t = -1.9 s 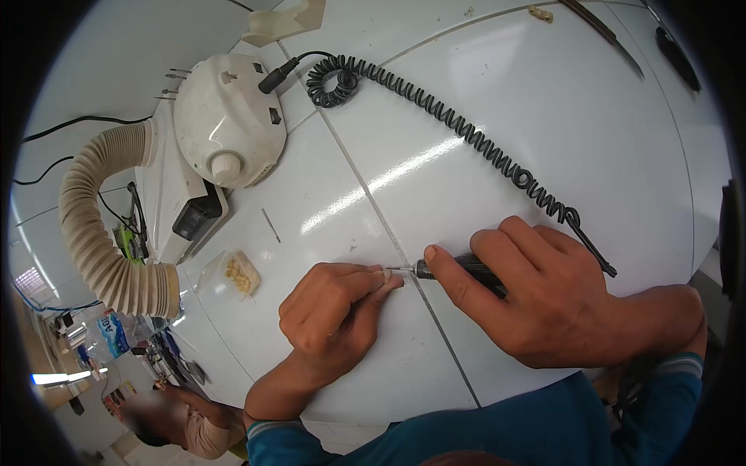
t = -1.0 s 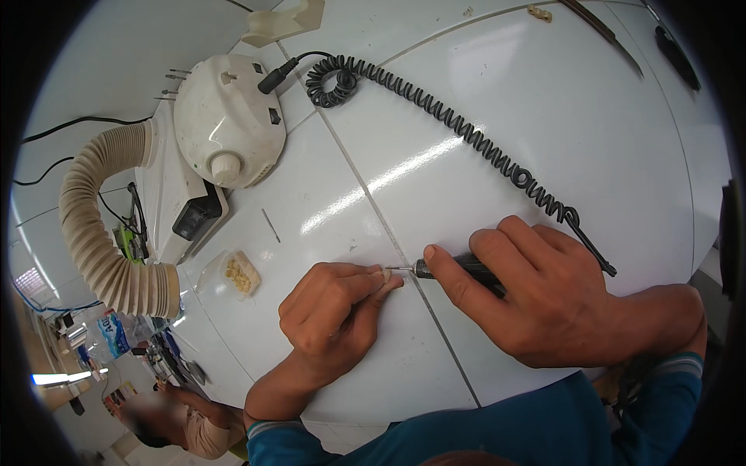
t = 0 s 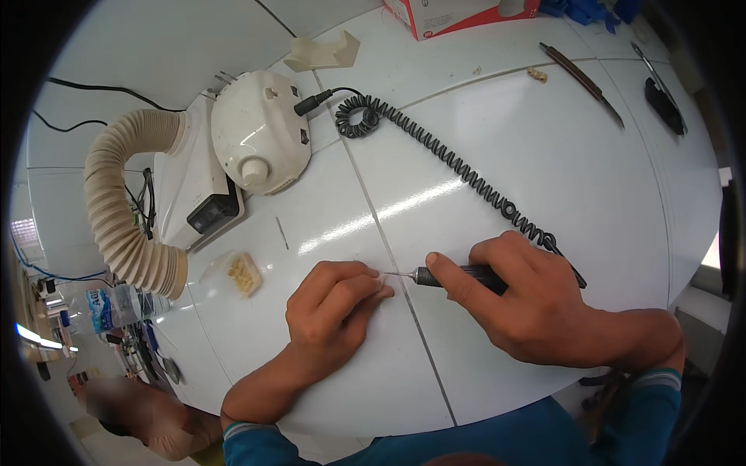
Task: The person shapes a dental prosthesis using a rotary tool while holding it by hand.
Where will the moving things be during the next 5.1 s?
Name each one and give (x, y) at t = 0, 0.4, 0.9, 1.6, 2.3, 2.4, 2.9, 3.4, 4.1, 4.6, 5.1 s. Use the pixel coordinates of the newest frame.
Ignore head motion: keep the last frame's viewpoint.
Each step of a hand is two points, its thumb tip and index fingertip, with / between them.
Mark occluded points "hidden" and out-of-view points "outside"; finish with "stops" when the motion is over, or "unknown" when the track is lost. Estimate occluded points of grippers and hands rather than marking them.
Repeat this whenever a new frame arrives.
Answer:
black rotary tool handpiece with coiled cord: (476, 275) (457, 242) (448, 257) (444, 276) (441, 277) stops
small ivory dental prosthesis: (382, 278) (367, 272) (381, 273) (381, 277) (382, 277) (382, 278) (385, 285) (386, 286) (387, 282) stops
left hand: (384, 285)/(375, 282) (372, 277)/(362, 272) (378, 284)/(367, 280) (378, 285)/(367, 270) (380, 291)/(375, 270) (383, 295)/(379, 269) (392, 297)/(397, 271) (388, 292)/(384, 281) stops
right hand: (476, 289)/(445, 259) (473, 258)/(456, 230) (466, 270)/(446, 246) (459, 287)/(439, 264) (454, 289)/(435, 264) (454, 290)/(435, 264) (455, 292)/(435, 270) (455, 290)/(438, 268) stops

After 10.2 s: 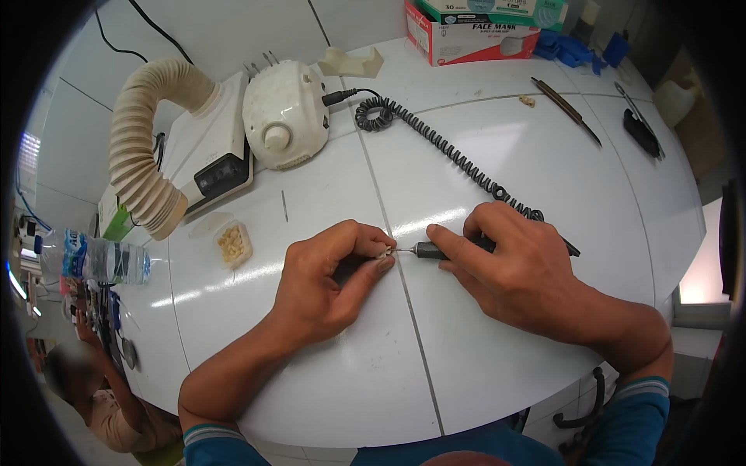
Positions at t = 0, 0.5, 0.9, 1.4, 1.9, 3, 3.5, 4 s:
left hand: (380, 264)/(374, 259) (382, 262)/(371, 260) (389, 269)/(373, 260) (382, 273)/(385, 238) (392, 274)/(385, 247) (391, 279)/(391, 257) (392, 280)/(390, 261) unknown
right hand: (454, 265)/(442, 234) (454, 265)/(442, 233) (454, 264)/(441, 231) (452, 267)/(440, 235) (450, 271)/(437, 239) (451, 272)/(425, 243) stops

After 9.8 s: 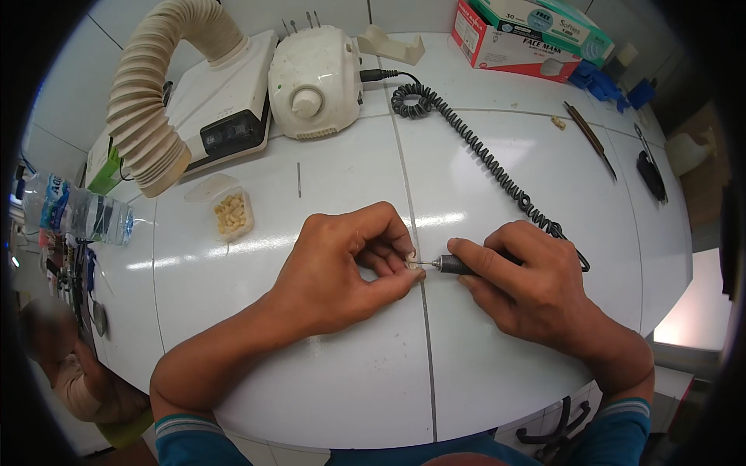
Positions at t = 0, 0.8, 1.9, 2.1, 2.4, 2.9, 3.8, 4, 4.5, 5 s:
black rotary tool handpiece with coiled cord: (460, 267) (461, 269) (460, 267) (459, 267) (460, 267) (461, 267) (472, 252) (473, 250) (471, 253) (461, 262)
small ivory dental prosthesis: (411, 260) (412, 262) (412, 263) (412, 263) (412, 262) (413, 263) (408, 246) (401, 243) (396, 241) (411, 260)
left hand: (415, 276)/(402, 257) (415, 276)/(400, 258) (416, 277)/(400, 258) (414, 278)/(399, 257) (415, 279)/(400, 258) (415, 278)/(399, 257) (401, 258)/(406, 239) (397, 257)/(412, 232) (402, 256)/(412, 231) (415, 278)/(415, 250)

